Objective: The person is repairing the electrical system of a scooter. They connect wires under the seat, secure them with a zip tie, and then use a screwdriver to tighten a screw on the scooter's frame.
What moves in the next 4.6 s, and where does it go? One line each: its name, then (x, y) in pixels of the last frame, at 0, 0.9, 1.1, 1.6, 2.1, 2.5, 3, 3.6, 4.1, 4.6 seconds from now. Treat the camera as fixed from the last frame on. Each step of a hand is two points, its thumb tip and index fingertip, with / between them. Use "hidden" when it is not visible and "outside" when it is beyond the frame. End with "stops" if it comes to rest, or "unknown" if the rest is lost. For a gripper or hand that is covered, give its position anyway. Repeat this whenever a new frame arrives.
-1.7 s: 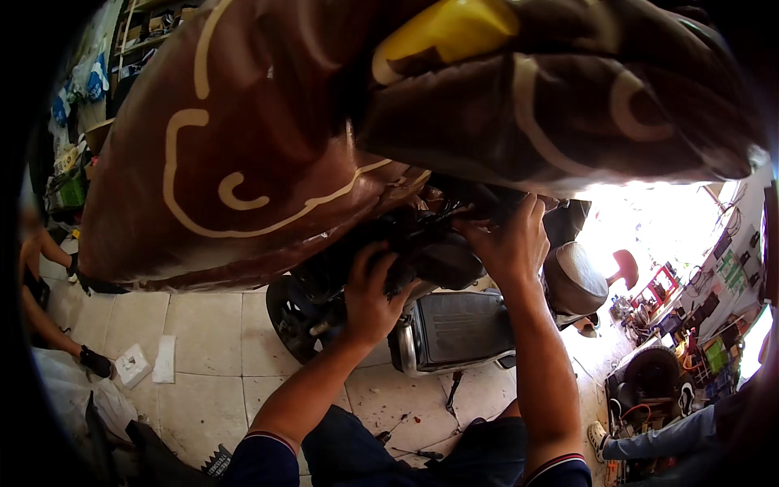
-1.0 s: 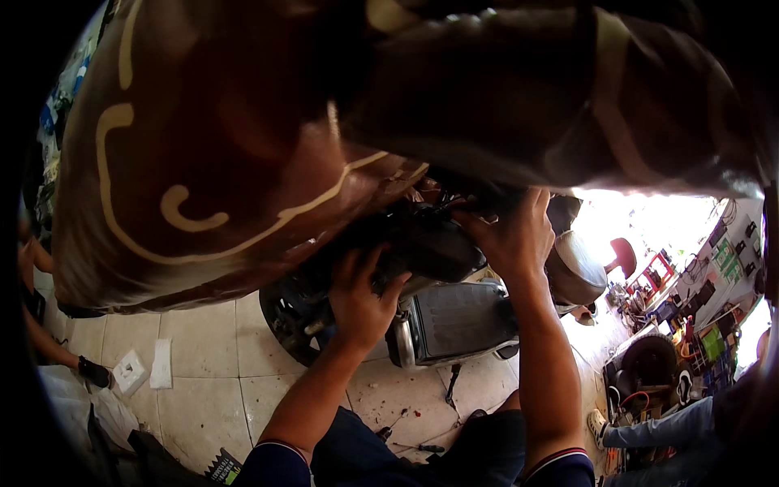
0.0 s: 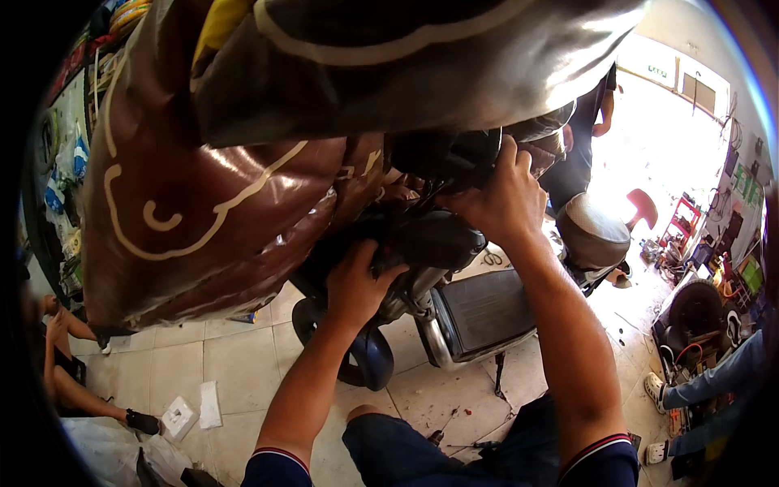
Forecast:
black plastic steering column cover: (433, 240) (403, 236) (403, 233) (403, 232) (409, 236) (414, 238) stops
left hand: (400, 265)/(377, 250) (372, 277)/(359, 253) (375, 278)/(353, 250) (371, 288)/(356, 248) (370, 289)/(360, 259) (382, 287)/(366, 268) (381, 288)/(369, 268) (377, 287)/(360, 271) stops
right hand: (450, 196)/(506, 141) (444, 192)/(500, 157) (468, 251)/(493, 231) (398, 306)/(411, 299) (398, 307)/(410, 299) (379, 329)/(388, 313) (355, 351)/(366, 306) (400, 295)/(387, 303) (401, 292)/(391, 297) (395, 293)/(391, 297)

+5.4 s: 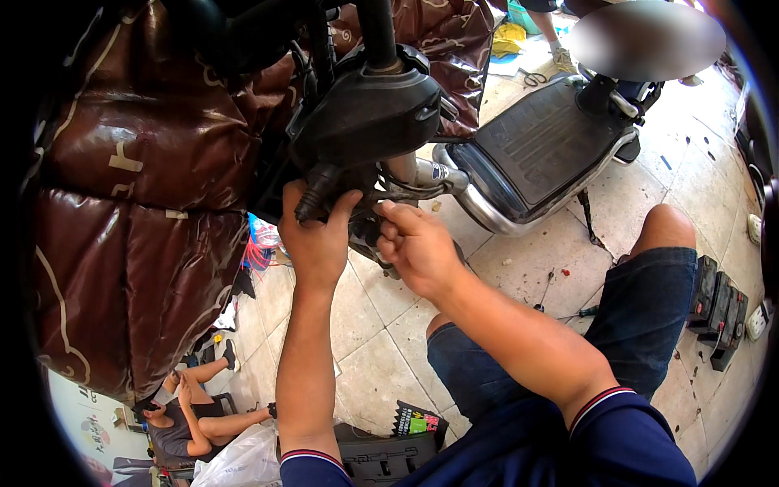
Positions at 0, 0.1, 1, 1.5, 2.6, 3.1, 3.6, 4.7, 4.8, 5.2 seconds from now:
black plastic steering column cover: (365, 118) (365, 120) (371, 132) (374, 136) (371, 120) (372, 117) (366, 118) (360, 114) (363, 115) (362, 102)
left hand: (353, 192)/(324, 186) (350, 195)/(324, 187) (342, 199)/(325, 194) (347, 202)/(329, 202) (356, 194)/(322, 183) (361, 169)/(312, 166) (354, 174)/(301, 160) (323, 207)/(309, 171) (335, 215)/(320, 184) (349, 216)/(323, 200)
right hand: (387, 202)/(384, 213) (397, 202)/(395, 209) (379, 230)/(383, 192) (400, 238)/(390, 198) (398, 150)/(416, 49) (407, 154)/(413, 44) (375, 128)/(390, 57) (374, 117)/(399, 57) (373, 117)/(399, 57) (362, 119)/(395, 51)

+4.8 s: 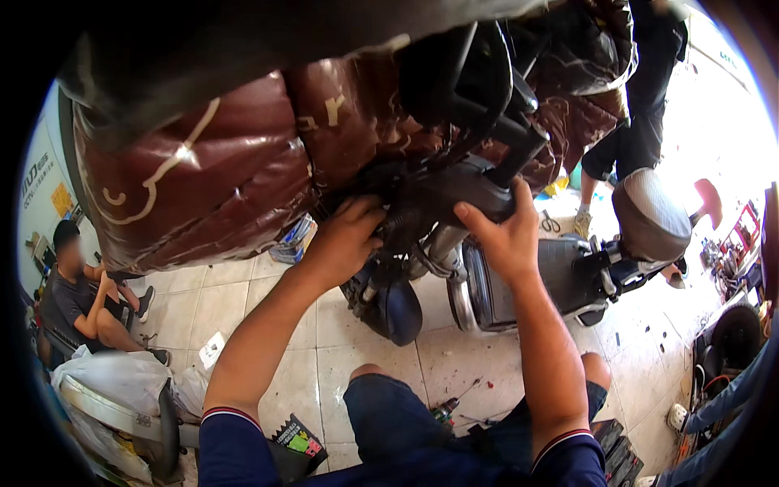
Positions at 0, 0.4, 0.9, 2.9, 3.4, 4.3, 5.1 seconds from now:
green-handled screwdriver: (486, 422) (486, 422) (486, 422) (486, 422) (475, 361) (430, 291) (423, 300)
black plastic steering column cover: (448, 197) (456, 191) (463, 194) hidden (473, 183) stops
left hand: (375, 245)/(380, 216) (380, 251)/(372, 228) (381, 243)/(368, 214) (378, 227)/(353, 210) (393, 230)/(368, 220) (393, 230)/(371, 216) (393, 228)/(364, 217)
right hand: (459, 207)/(495, 178) (454, 205)/(496, 173) (457, 208)/(500, 181) (496, 424)/(496, 416) (479, 370)/(474, 364) (423, 266)/(405, 276) (421, 271)/(401, 283)

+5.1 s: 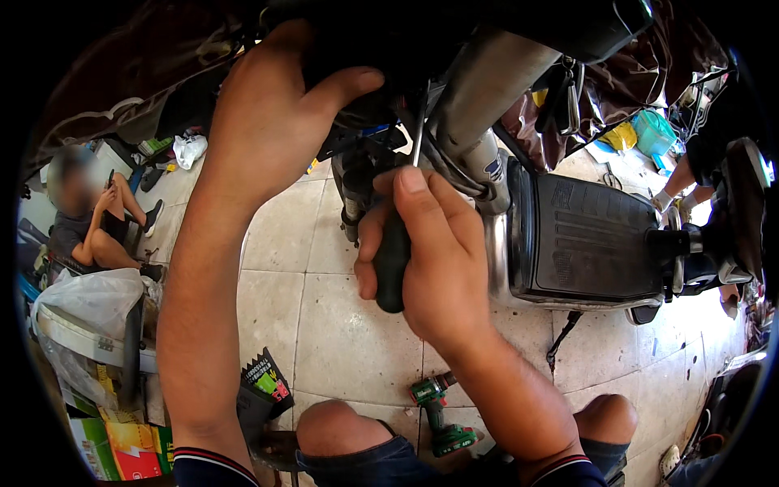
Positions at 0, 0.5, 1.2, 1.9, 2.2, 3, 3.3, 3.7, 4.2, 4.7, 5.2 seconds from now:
green-handled screwdriver: (397, 225) (419, 206) (400, 197) (454, 237) (444, 220) (435, 219) (453, 260) (464, 318) (489, 151) (418, 148) (408, 157)
black plastic steering column cover: (554, 18) (554, 18) (554, 18) (554, 18) (554, 18) (554, 18) (554, 18) (554, 18) outside outside outside
left hand: (370, 77)/(322, 63) (373, 66)/(335, 44) (377, 73)/(331, 59) (368, 73)/(327, 50) (366, 71)/(322, 54) (369, 75)/(319, 58) (379, 75)/(324, 48) (381, 77)/(337, 53) (380, 69)/(333, 43) (403, 23)/outside (380, 22)/outside
right hand: (411, 163)/(373, 187) (433, 134)/(384, 168) (425, 124)/(373, 159) (469, 165)/(407, 209) (456, 145)/(401, 184) (443, 164)/(400, 194) (446, 268)/(433, 255) (453, 331)/(460, 318) (483, 165)/(510, 38) (405, 170)/(483, 53) (385, 155)/(468, 59)

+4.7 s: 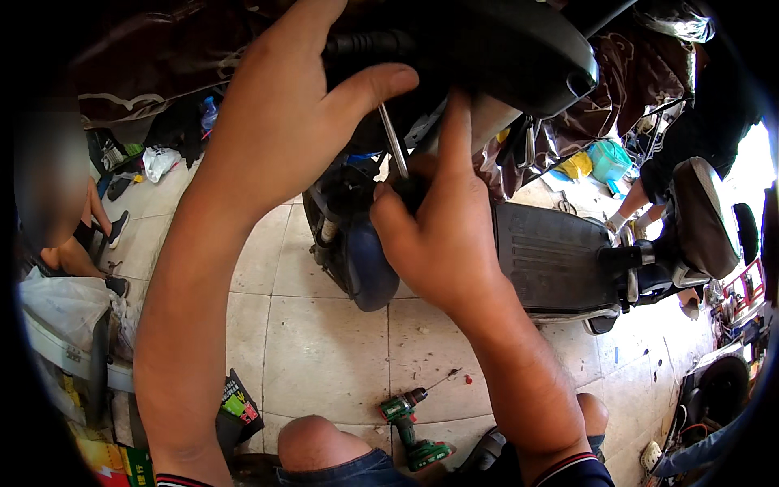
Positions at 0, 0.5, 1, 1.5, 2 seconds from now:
green-handled screwdriver: (404, 178) (394, 185) (433, 252) (447, 234) (450, 236)
left hand: (412, 77)/(383, 14) (392, 72)/(365, 45) (415, 87)/(414, 4) (403, 32)/outside (416, 52)/outside
right hand: (393, 195)/(463, 101) (375, 182)/(449, 105) (439, 204)/(408, 200) (469, 152)/(419, 145) (472, 142)/(429, 175)

